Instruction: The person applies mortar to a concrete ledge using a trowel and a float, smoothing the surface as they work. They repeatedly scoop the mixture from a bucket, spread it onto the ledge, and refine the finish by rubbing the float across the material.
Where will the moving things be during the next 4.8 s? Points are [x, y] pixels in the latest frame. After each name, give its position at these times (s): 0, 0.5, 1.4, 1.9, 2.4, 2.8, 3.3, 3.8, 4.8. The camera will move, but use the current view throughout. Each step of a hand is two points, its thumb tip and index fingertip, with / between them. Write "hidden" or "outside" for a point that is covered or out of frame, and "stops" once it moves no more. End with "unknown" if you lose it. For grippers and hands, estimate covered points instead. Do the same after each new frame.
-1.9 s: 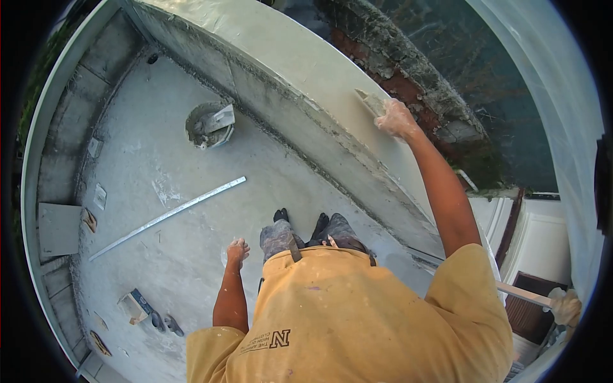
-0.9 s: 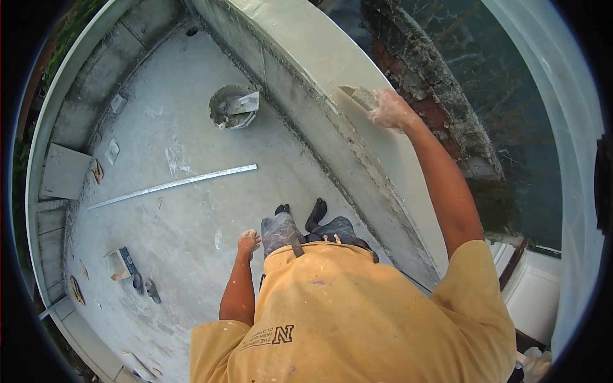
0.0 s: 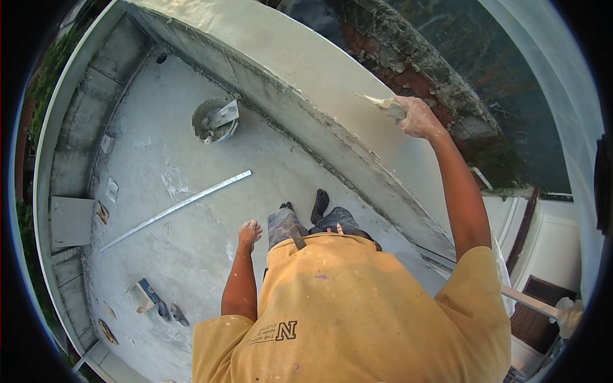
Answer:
green mortar-stained plastering float: [385, 105] [342, 103] [335, 119] [391, 109] [414, 113] [424, 134] [392, 162] [400, 134] [483, 225]
left hand: [255, 221]/[256, 221] [257, 249]/[259, 250] [265, 236]/[266, 237] [259, 237]/[260, 237] [256, 228]/[257, 229] [256, 219]/[256, 220] [255, 219]/[255, 220] [248, 222]/[248, 223] [291, 240]/[289, 237]
right hand: [402, 121]/[391, 105] [368, 111]/[352, 101] [352, 132]/[350, 118] [398, 124]/[394, 110] [419, 137]/[418, 126] [426, 156]/[425, 140] [387, 177]/[388, 158] [393, 130]/[402, 130] [483, 239]/[484, 226]

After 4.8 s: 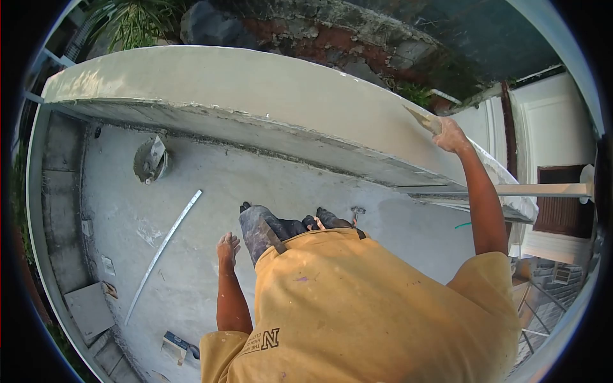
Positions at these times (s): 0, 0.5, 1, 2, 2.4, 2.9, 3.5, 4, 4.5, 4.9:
green mortar-stained plastering float: [424, 121] [446, 140] [451, 152] [452, 160] [471, 169] [426, 126] [446, 135] [388, 90] [365, 111] [352, 83]
left hand: [231, 233]/[232, 233] [271, 248]/[270, 247] [279, 248]/[274, 246] [279, 237]/[275, 235] [286, 250]/[282, 249] [286, 234]/[282, 235] [276, 260]/[274, 260] [273, 237]/[273, 237] [258, 256]/[259, 256] [227, 236]/[229, 236]
right hand: [434, 137]/[426, 121] [452, 155]/[450, 139] [454, 169]/[456, 160] [461, 174]/[459, 160] [468, 169]/[473, 164] [427, 132]/[429, 125] [451, 147]/[451, 134] [400, 111]/[396, 100] [380, 121]/[374, 110] [363, 98]/[356, 85]

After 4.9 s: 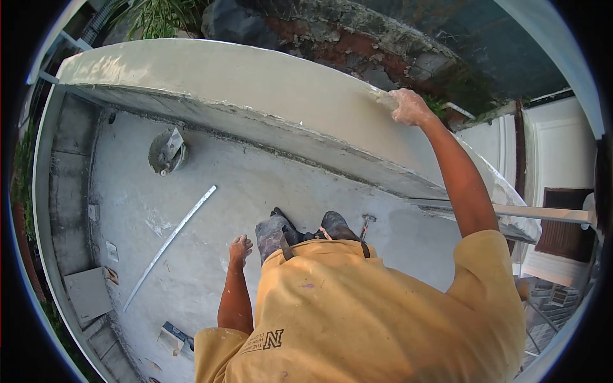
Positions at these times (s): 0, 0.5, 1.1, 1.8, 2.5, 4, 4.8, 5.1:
green mortar-stained plastering float: [385, 100] [463, 155] [419, 110] [158, 72] [167, 51] [243, 215] [253, 273] [209, 254]
left hand: [245, 235]/[246, 236] [232, 235]/[233, 235] [238, 255]/[240, 255] [161, 231]/[166, 232] [173, 238]/[178, 239] [192, 206]/[194, 209] [216, 272]/[227, 269] [183, 256]/[193, 255]
right hand: [395, 116]/[388, 102] [458, 145]/[459, 145] [416, 103]/[421, 101] [151, 72]/[160, 62] [176, 53]/[172, 50] [243, 222]/[249, 213] [242, 305]/[244, 296] [263, 318]/[264, 318]

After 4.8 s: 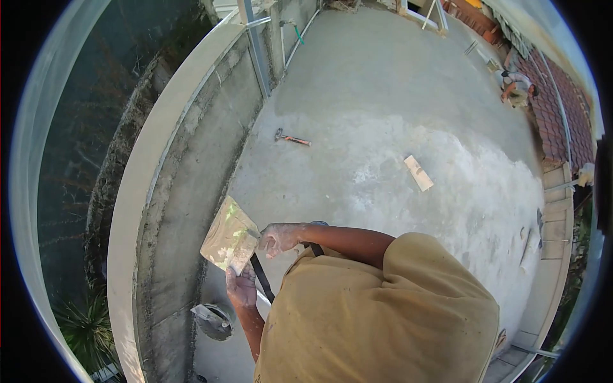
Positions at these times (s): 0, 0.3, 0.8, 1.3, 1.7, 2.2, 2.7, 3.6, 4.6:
green mortar-stained plastering float: [230, 237] [225, 276] [212, 271] [194, 193] [202, 165] [171, 161] [168, 163] [194, 61] [106, 253]
left hand: [227, 271]/[233, 261] [225, 301]/[229, 293] [218, 299]/[221, 291] [206, 223]/[209, 215] [206, 206]/[209, 204] [168, 205]/[174, 205] [152, 183]/[151, 185] [256, 254]/[262, 255] [266, 313]/[268, 309]
right hand: [268, 254]/[261, 250] [347, 239]/[349, 238] [332, 249]/[334, 246] [208, 211]/[200, 204] [214, 170]/[209, 165] [181, 153]/[177, 156] [170, 149]/[172, 163] [187, 64]/[188, 61] [106, 261]/[106, 252]

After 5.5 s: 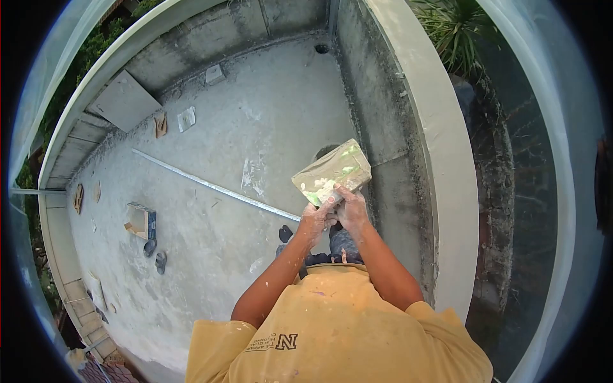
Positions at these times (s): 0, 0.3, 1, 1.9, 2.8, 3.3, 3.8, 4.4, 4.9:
green mortar-stained plastering float: [332, 173] [299, 194] [306, 185] [321, 168] [331, 175] [452, 212] [460, 196] [472, 165] [451, 145]
rectangular steel trowel: [348, 173] [348, 173] [347, 176] [348, 199] [348, 179] stops
left hand: [331, 201]/[333, 198] [294, 208]/[293, 208] [293, 176]/[297, 180] [308, 156]/[314, 160] [306, 174]/[316, 167] [391, 228]/[395, 214] [288, 196]/[286, 196] [262, 212]/[262, 213] [274, 216]/[273, 218]
right hand: [339, 186]/[338, 179] [322, 220]/[320, 219] [346, 179]/[350, 179] [348, 211]/[350, 206] [328, 208]/[330, 197] [447, 232]/[454, 220] [452, 203]/[458, 199] [475, 152]/[477, 155] [455, 162]/[460, 156]

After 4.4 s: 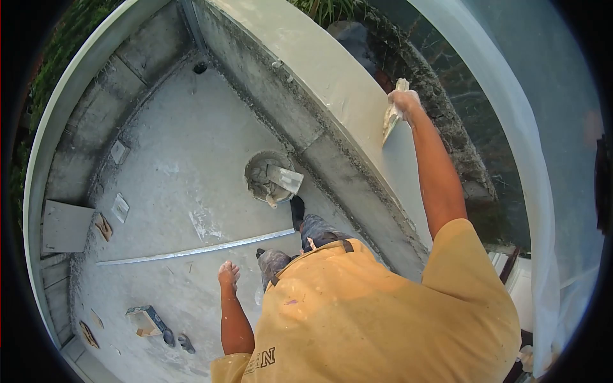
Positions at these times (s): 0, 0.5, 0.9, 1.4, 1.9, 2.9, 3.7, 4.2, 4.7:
green mortar-stained plastering float: [394, 112] [362, 108] [347, 60] [415, 182] [424, 211] [399, 194] [434, 248] [458, 258] [421, 202]
left hand: [228, 261]/[229, 261] [241, 259]/[241, 259] [233, 262]/[234, 262] [255, 271]/[255, 270] [254, 288]/[254, 288] [271, 289]/[270, 287] [269, 295]/[267, 293] [271, 287]/[269, 284] [274, 307]/[272, 305]
right hand: [392, 98]/[394, 99] [374, 123]/[377, 113] [365, 68]/[356, 58] [436, 192]/[426, 180] [432, 228]/[436, 214] [393, 206]/[396, 193] [448, 256]/[441, 244] [451, 271]/[456, 265] [420, 201]/[424, 190]

